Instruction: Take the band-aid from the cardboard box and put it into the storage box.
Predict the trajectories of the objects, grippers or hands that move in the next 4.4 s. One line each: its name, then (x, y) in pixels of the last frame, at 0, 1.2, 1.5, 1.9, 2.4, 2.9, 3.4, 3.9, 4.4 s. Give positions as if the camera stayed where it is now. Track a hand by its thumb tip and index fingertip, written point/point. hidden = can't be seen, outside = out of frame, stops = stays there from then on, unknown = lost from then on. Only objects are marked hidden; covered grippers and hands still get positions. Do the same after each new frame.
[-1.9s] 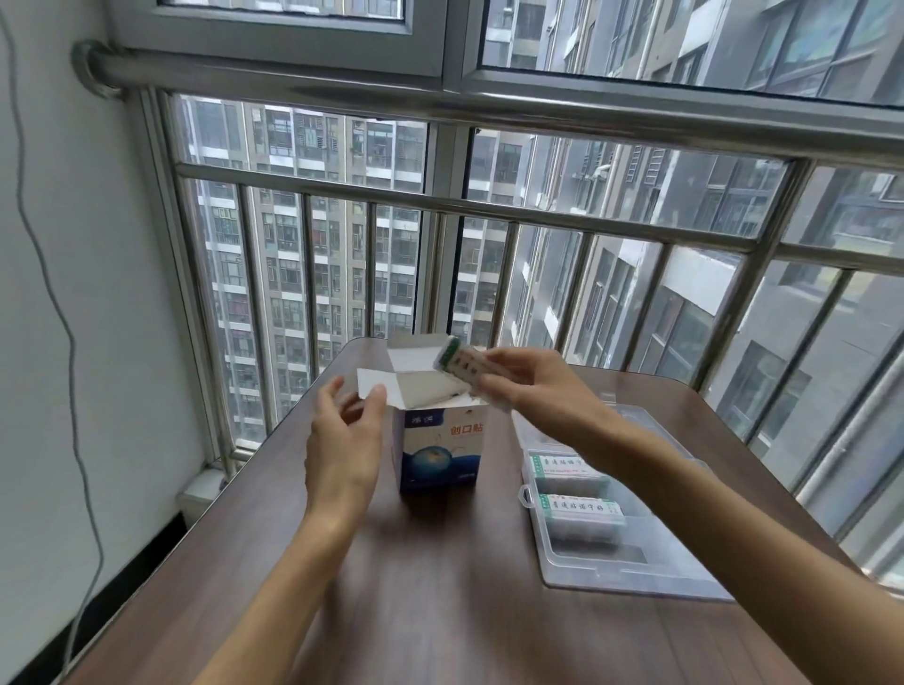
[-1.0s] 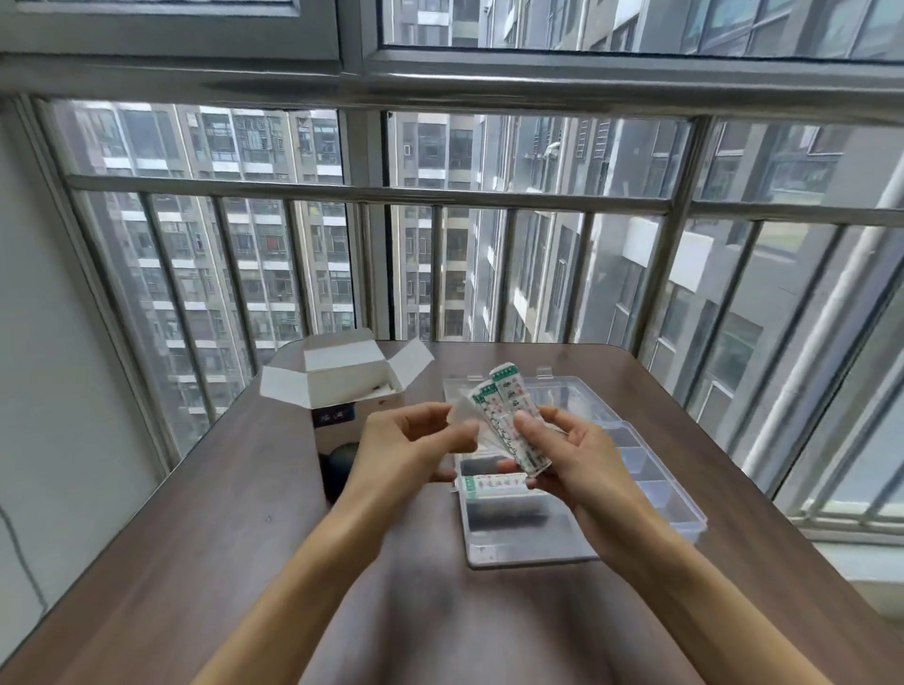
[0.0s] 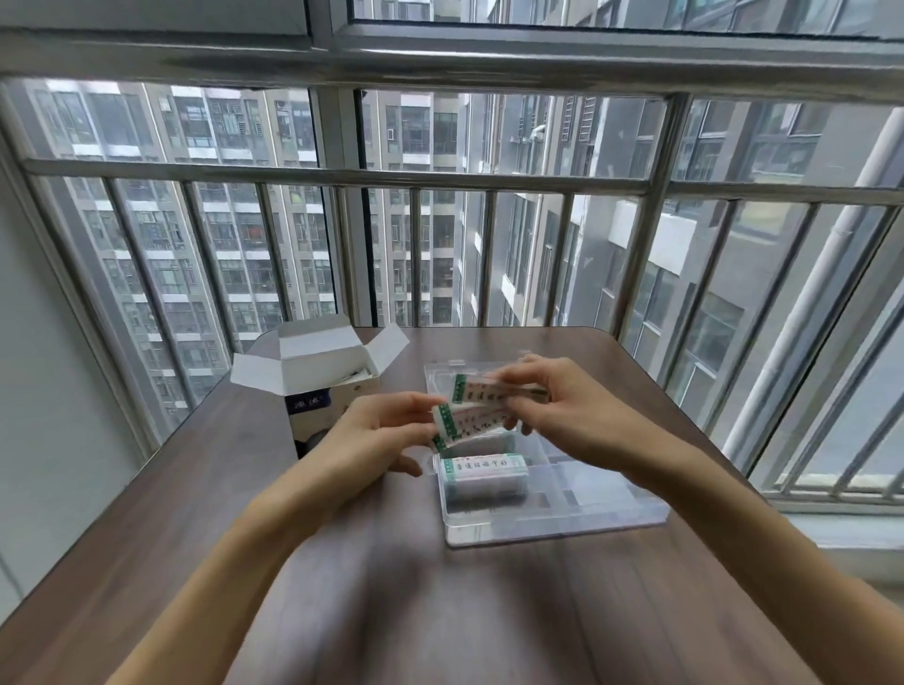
bunch of green and white band-aids: (483, 407) (490, 447) (485, 459) (486, 461) (498, 459) stops
left hand: (435, 426)/(459, 407) (459, 442)/(459, 434) (445, 441)/(462, 438) (465, 445)/(472, 443) (455, 451)/(461, 464) (457, 451)/(459, 463) (456, 457)/(462, 465) (470, 463)/(466, 461) (467, 467)/(465, 460)
right hand: (500, 388)/(473, 383) (509, 436)/(483, 425) (494, 444)/(478, 437) (470, 456)/(477, 447) (492, 439)/(526, 443) (520, 443)/(529, 454) (523, 457)/(537, 472) (515, 451)/(538, 461) (506, 457)/(503, 454)

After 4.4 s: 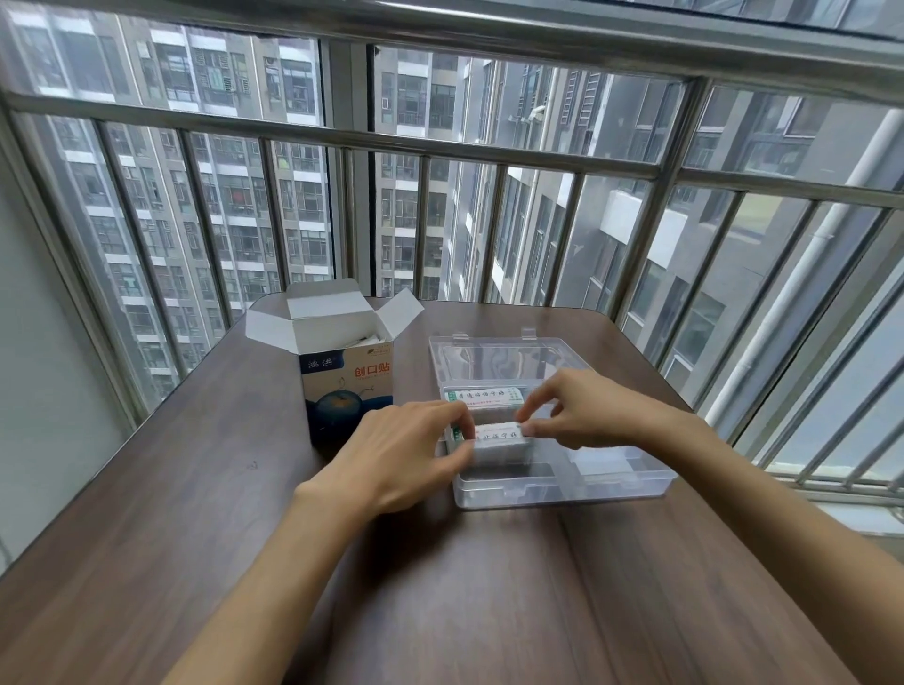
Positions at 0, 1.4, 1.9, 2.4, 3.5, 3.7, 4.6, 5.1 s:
blue and white cardboard band-aid box: (346, 374) (378, 377) (383, 383) (368, 378) stops
bunch of green and white band-aids: hidden hidden hidden (390, 319) (495, 413) (471, 399) (486, 392) (497, 390)
left hand: (478, 433)/(475, 427) (344, 386)/(348, 344) (363, 395)/(371, 346) (326, 360)/(324, 390) (480, 391)/(483, 389) (456, 382)/(457, 382) (490, 397)/(502, 383) (469, 388)/(494, 376)
right hand: (513, 426)/(509, 424) (384, 349)/(373, 357) (400, 384)/(384, 375) (366, 307)/(367, 308) (501, 397)/(486, 402) (551, 366)/(521, 372) (501, 379)/(498, 393) (508, 382)/(503, 378)

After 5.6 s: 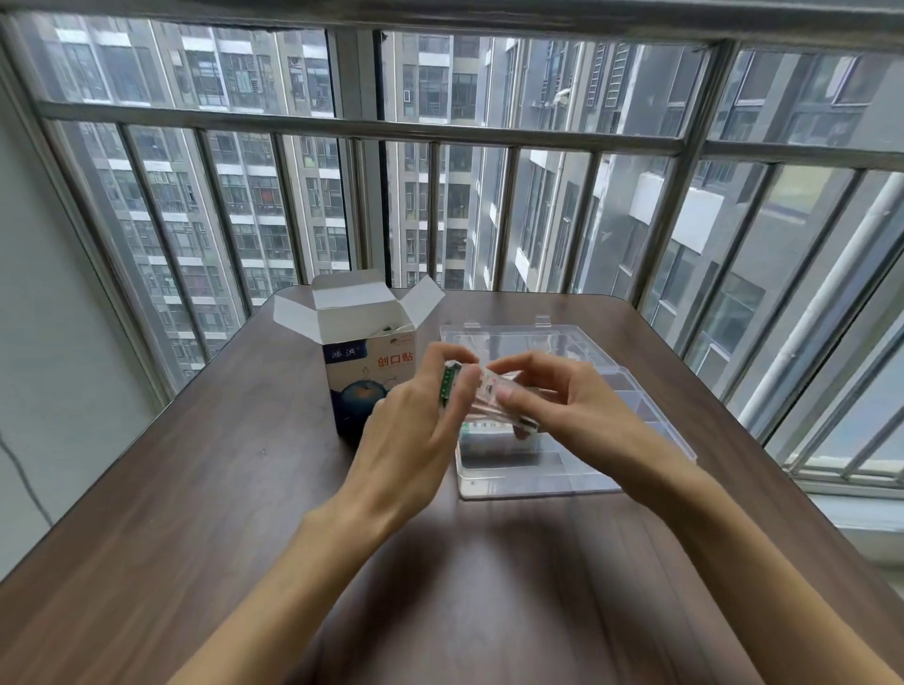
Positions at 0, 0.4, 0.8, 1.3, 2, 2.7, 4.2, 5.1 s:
bunch of green and white band-aids: (489, 394) (504, 385) (496, 376) (505, 427) (504, 471) stops
left hand: (482, 365)/(483, 367) (455, 353)/(478, 368) (469, 356)/(481, 359) (485, 419)/(496, 411) (488, 489)/(507, 443) (486, 473)/(497, 443) (296, 314)/(262, 329) (311, 355)/(328, 325)
right hand: (491, 385)/(476, 371) (477, 393)/(470, 369) (510, 380)/(485, 347) (526, 417)/(507, 409) (510, 452)/(497, 448) (516, 429)/(507, 426) (390, 338)/(381, 312) (369, 365)/(369, 356)

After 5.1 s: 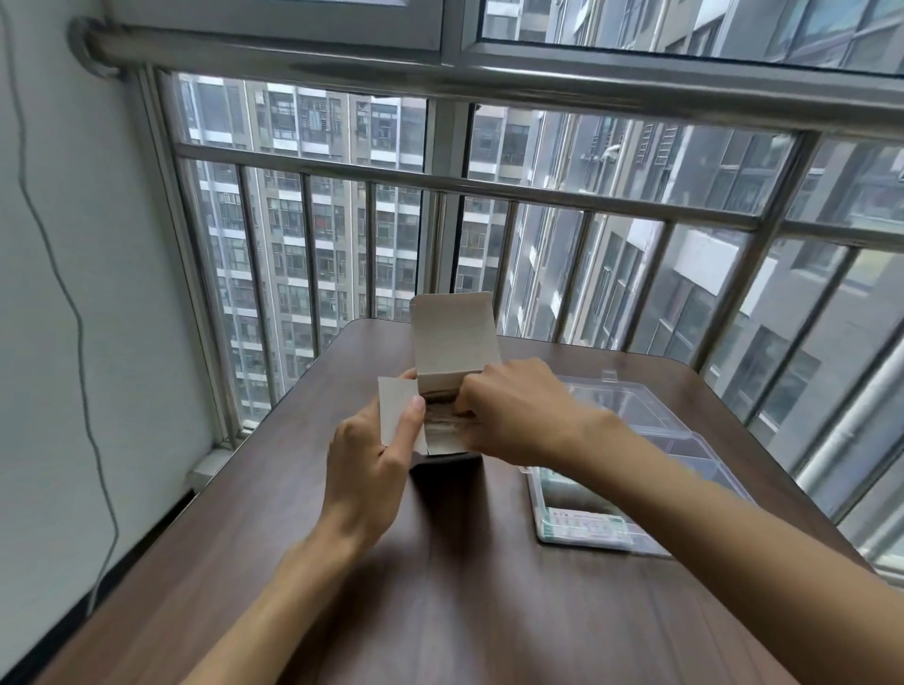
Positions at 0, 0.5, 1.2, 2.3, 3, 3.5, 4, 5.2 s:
bunch of green and white band-aids: hidden (441, 371) (539, 423) (566, 451) (574, 459) (568, 452) (539, 449) (563, 454)
left hand: (416, 397)/(432, 370) (400, 391)/(414, 385) (431, 341)/(441, 368) (566, 447)/(571, 456) (568, 448)/(573, 473) (555, 438)/(568, 462) (538, 424)/(560, 454) (558, 440)/(568, 460)
right hand: (461, 411)/(458, 401) (466, 361)/(445, 352) (546, 429)/(542, 418) (577, 457)/(565, 457) (584, 458)/(575, 451) (606, 451)/(606, 437) (588, 477)/(577, 477) (571, 450)/(565, 436)

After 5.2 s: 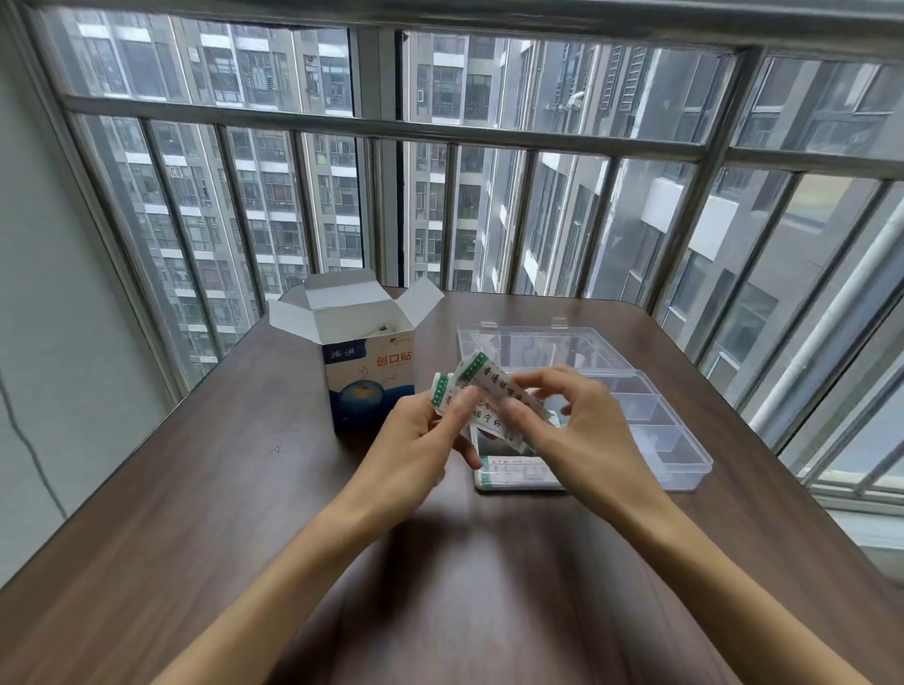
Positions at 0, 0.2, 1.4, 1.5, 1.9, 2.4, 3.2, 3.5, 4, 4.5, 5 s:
bunch of green and white band-aids: (492, 400) (479, 398) (437, 390) (437, 390) (464, 398) (512, 411) (539, 434) (539, 437) (535, 437) (524, 448) (523, 465)
left hand: (481, 385)/(499, 406) (462, 374)/(490, 398) (424, 366)/(449, 391) (422, 366)/(448, 389) (460, 374)/(464, 388) (455, 367)/(472, 357) (495, 460)/(513, 416) (513, 490)/(506, 457) (514, 486)/(500, 466) (516, 497)/(484, 427) (528, 475)/(519, 437)
right hand: (500, 395)/(494, 382) (516, 371)/(514, 350) (511, 440)/(501, 441) (508, 450)/(501, 442) (485, 376)/(489, 386) (523, 421)/(509, 400) (555, 440)/(533, 414) (555, 436)/(522, 419) (566, 418)/(525, 418) (536, 436)/(515, 430) (518, 436)/(515, 425)

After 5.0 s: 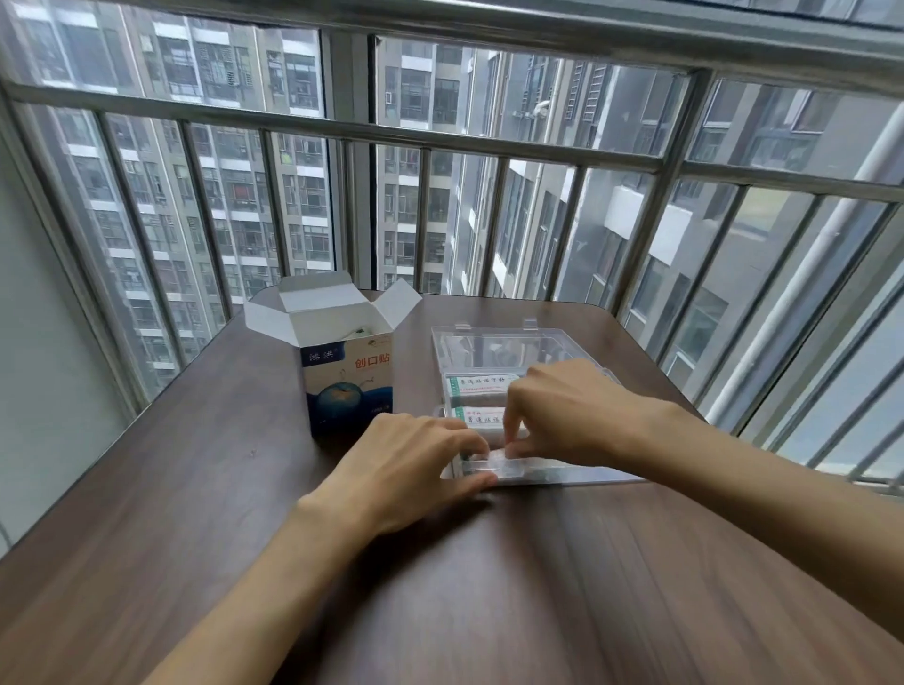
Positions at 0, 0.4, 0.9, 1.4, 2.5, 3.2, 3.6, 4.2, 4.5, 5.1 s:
blue and white cardboard band-aid box: (346, 362) (346, 362) (346, 362) (346, 362) (346, 362) (346, 362) (344, 341) (340, 354) (335, 360) (341, 356)
left hand: (505, 471)/(496, 436) (505, 470)/(494, 435) (501, 470)/(485, 452) (502, 472)/(488, 452) (502, 469)/(490, 449) (292, 317)/(275, 297) (297, 342)/(299, 302) (306, 321)/(308, 333) (298, 317)/(304, 330) (264, 307)/(262, 339)
right hand: (495, 435)/(491, 423) (530, 446)/(530, 451) (556, 441)/(560, 442) (552, 433)/(556, 436) (522, 447)/(511, 448) (375, 342)/(355, 277) (386, 371)/(389, 379) (363, 353)/(350, 339) (359, 370)/(376, 377) (385, 319)/(373, 299)

